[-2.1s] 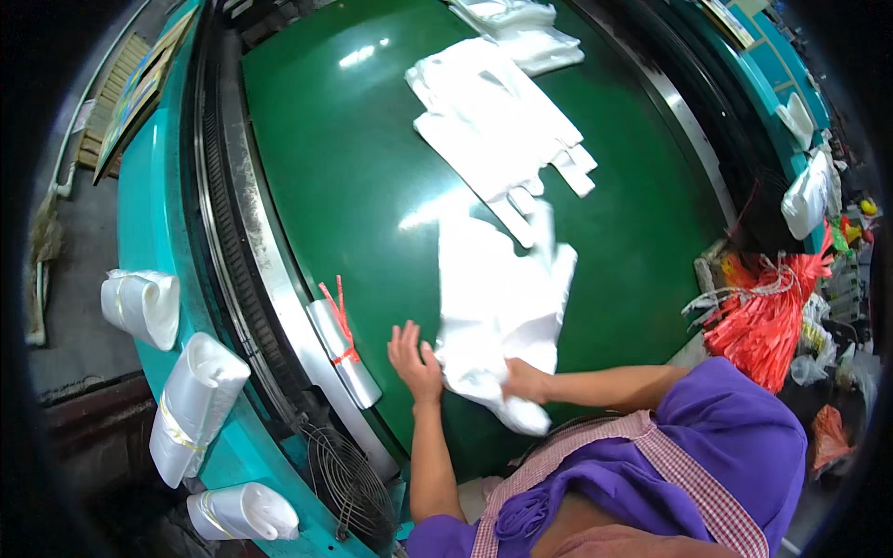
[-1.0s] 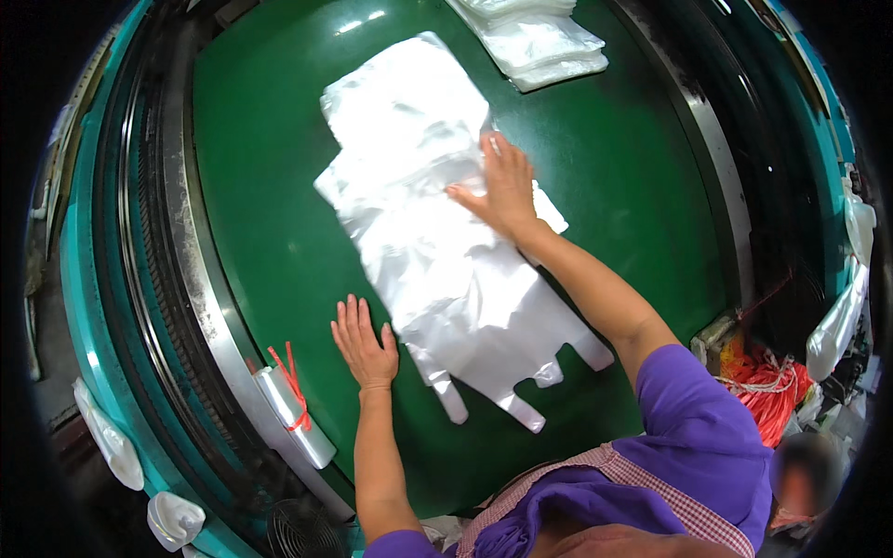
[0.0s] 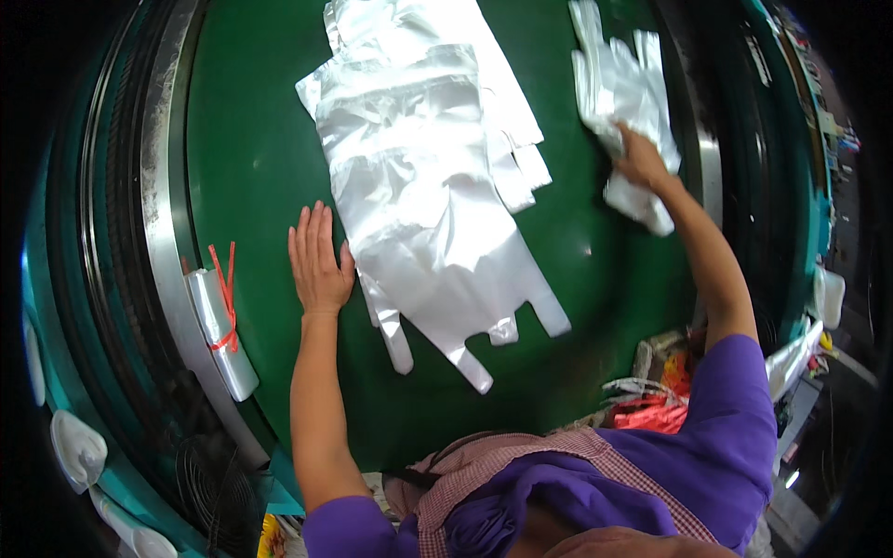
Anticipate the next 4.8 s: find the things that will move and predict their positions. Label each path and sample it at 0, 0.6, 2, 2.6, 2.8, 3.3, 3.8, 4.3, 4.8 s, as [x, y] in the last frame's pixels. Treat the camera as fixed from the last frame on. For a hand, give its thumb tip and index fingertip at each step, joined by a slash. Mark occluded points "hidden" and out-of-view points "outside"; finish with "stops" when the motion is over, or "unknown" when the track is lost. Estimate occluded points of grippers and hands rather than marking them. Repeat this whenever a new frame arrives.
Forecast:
stack of white plastic bags: [625, 119] [495, 330] [474, 262] [481, 376] [484, 420] [481, 422] [473, 418] [485, 436] [482, 437]
left hand: [342, 243]/[328, 207] [351, 230]/[336, 198] [379, 322]/[378, 297] [432, 440]/[444, 433] [445, 439]/[459, 432] [437, 451]/[453, 435] [400, 446]/[420, 442] [444, 424]/[452, 414] [456, 409]/[457, 400]
right hand: [619, 159]/[615, 121] [548, 276]/[519, 274] [483, 290]/[480, 284] [552, 342]/[565, 325] [543, 314]/[553, 296] [442, 379]/[438, 350] [499, 432]/[487, 428] [463, 428]/[466, 415] [464, 424]/[464, 403]

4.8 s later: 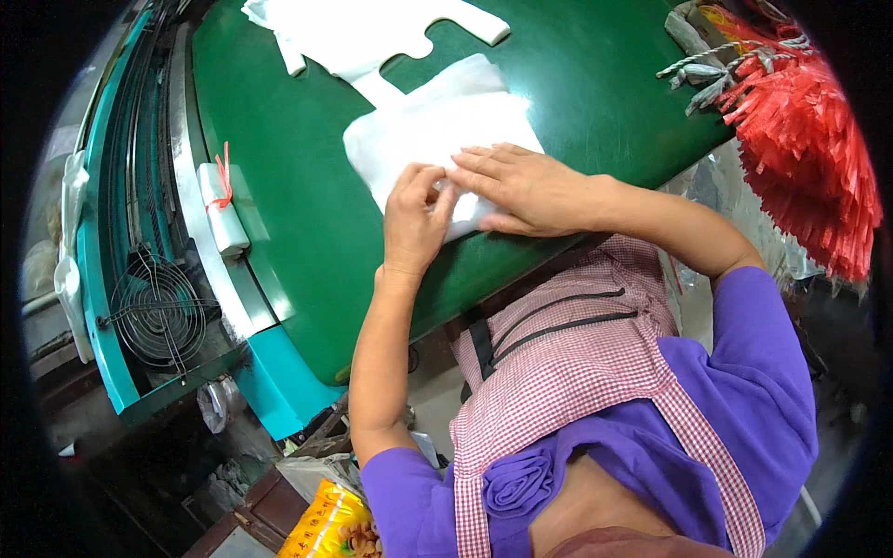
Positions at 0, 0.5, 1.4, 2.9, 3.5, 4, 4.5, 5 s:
stack of white plastic bags: [440, 146] [448, 139] [520, 207] [451, 244] [458, 223] [500, 220] [483, 209] [387, 183]
red plastic tie strip: hidden hidden hidden hidden [363, 189] [395, 193] [491, 232] [378, 150]
left hand: [454, 189]/[448, 173] [443, 222]/[449, 198] [480, 276]/[490, 243] [436, 245]/[433, 220] [439, 227]/[439, 197] [451, 206]/[452, 201] [479, 247]/[476, 248] [356, 212]/[324, 194]
right hand: [486, 219]/[458, 172] [534, 179]/[506, 162] [544, 261]/[535, 217] [775, 57]/[769, 46] [533, 280]/[541, 267] [491, 243]/[490, 230] [476, 226]/[465, 222] [378, 184]/[387, 170]

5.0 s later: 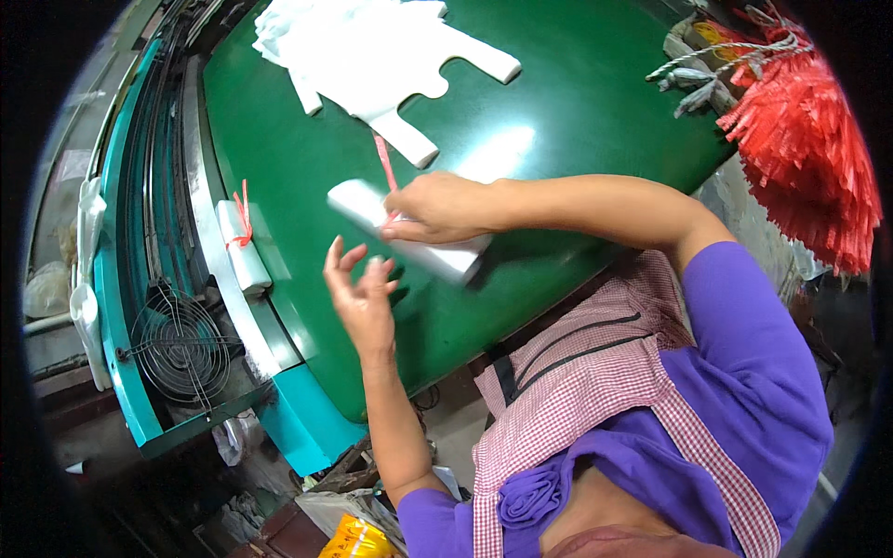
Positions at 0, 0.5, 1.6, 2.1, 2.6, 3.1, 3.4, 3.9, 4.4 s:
stack of white plastic bags: [377, 59] [385, 106] [448, 190] [455, 198] [464, 195] [496, 263] [505, 229] [516, 241] [540, 262]
stack of white plastic bags: [407, 230] [247, 239] stops
red plastic tie strip: [392, 195] [253, 228] stops
left hand: [377, 260]/[343, 241] [289, 265]/[271, 252] [473, 238]/[465, 226] [485, 276]/[492, 257] [476, 265]/[468, 233] [467, 308]/[475, 286] [460, 255]/[464, 235] [437, 259]/[433, 251] [502, 279]/[492, 260]
right hand: [398, 231]/[405, 216] [435, 170]/[446, 147] [525, 242]/[515, 235] [485, 222]/[458, 183] [534, 309]/[505, 276] [535, 260]/[506, 268] [540, 224]/[515, 229] [512, 224]/[516, 209] [703, 61]/[692, 57]

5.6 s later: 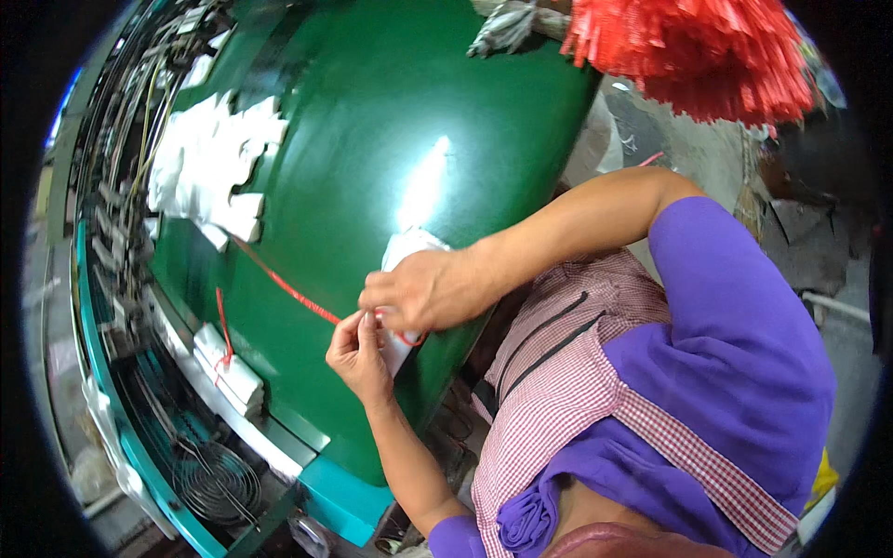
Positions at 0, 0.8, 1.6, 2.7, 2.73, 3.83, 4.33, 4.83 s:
stack of white plastic bags: [405, 286] [399, 327] [227, 335] [217, 332] stops
stack of white plastic bags: [209, 160] [209, 160] [236, 158] [359, 249] [357, 250] [345, 234] [349, 242] [404, 269]
red plastic tie strip: [328, 314] [346, 338] [214, 330] stops
left hand: [367, 313]/[369, 312] [306, 330]/[308, 338] [262, 348]/[242, 346] [440, 386]/[429, 358] [436, 384]/[428, 357] [374, 281]/[358, 270] [389, 313]/[380, 290] [387, 311]/[390, 287]
right hand: [407, 323]/[395, 315] [415, 354]/[400, 344] [255, 171]/[251, 170] [522, 271]/[450, 241] [519, 264]/[454, 242] [409, 290]/[370, 253] [430, 257]/[411, 247] [439, 245]/[413, 262]

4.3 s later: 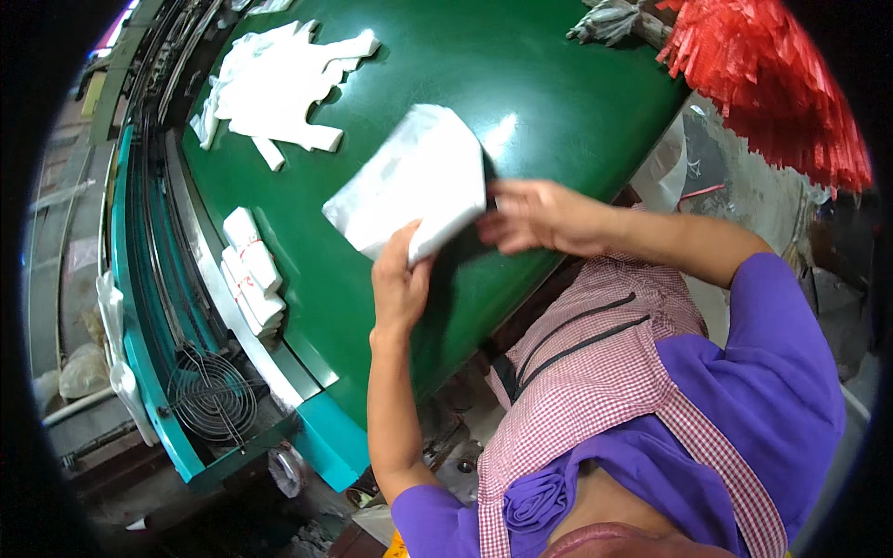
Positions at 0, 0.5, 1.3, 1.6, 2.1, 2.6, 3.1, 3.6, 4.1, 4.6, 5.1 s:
stack of white plastic bags: [412, 184] [462, 224] [485, 229] [496, 265] [441, 314] [457, 275] [456, 283] [440, 297] [264, 244] stops
stack of white plastic bags: [276, 86] [276, 86] [276, 86] [276, 86] [276, 86] [276, 86] [276, 86] [276, 86] [276, 86] [276, 86] [312, 110]
red plastic tie strip: hidden hidden hidden hidden [435, 174] [393, 262] [387, 271] [417, 283] [271, 227] stops
left hand: [436, 261]/[434, 236] [437, 258]/[447, 235] [448, 246]/[433, 225] [487, 266]/[472, 242] [434, 318]/[434, 295] [420, 267]/[409, 247] [424, 274]/[422, 280] [367, 263]/[368, 270] [322, 275]/[296, 267] [328, 272]/[301, 265] [347, 262]/[317, 255]
right hand: [496, 215]/[476, 202] [504, 207]/[474, 217] [480, 156]/[476, 146] outside [517, 326]/[514, 321] [437, 266]/[428, 274] [421, 279]/[434, 285] [468, 311]/[451, 302] [316, 234]/[299, 233] [356, 140]/[355, 122] [369, 151]/[371, 130]

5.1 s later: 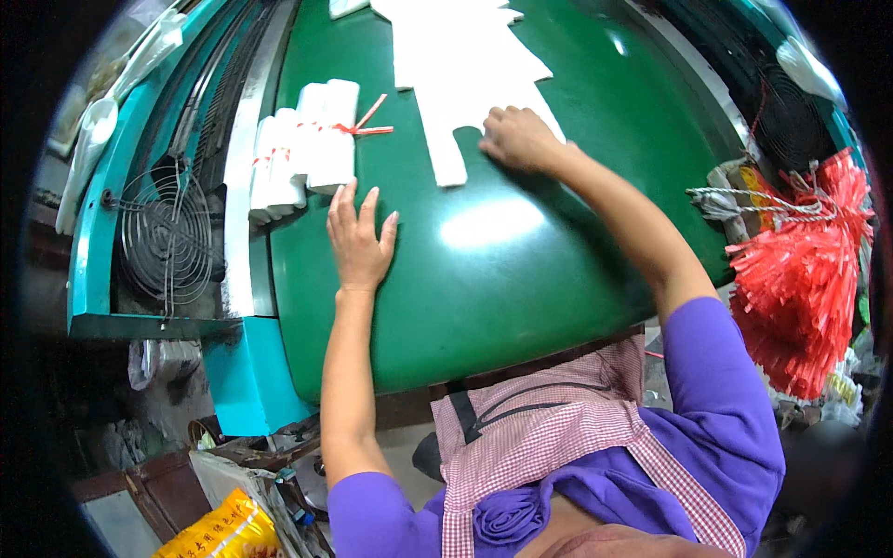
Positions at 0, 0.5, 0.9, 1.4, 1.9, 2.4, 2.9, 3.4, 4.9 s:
stack of white plastic bags: [474, 77] [499, 214] [508, 216] [499, 196] [495, 205] [500, 204] [510, 277] [520, 282] [498, 339]
left hand: [399, 218]/[380, 190] [482, 380]/[499, 326] [472, 329]/[483, 314] [505, 260]/[514, 237] [505, 248]/[505, 235] [498, 261]/[499, 244] [487, 308]/[503, 290] [489, 314]/[505, 289] [489, 344]/[493, 316]
right hand: [489, 148]/[500, 134] [489, 213]/[485, 166] [606, 328]/[582, 291] [528, 249]/[528, 245] [533, 269]/[521, 226] [567, 310]/[549, 282] [560, 292]/[532, 283] [565, 314]/[546, 275] [540, 384]/[538, 377]

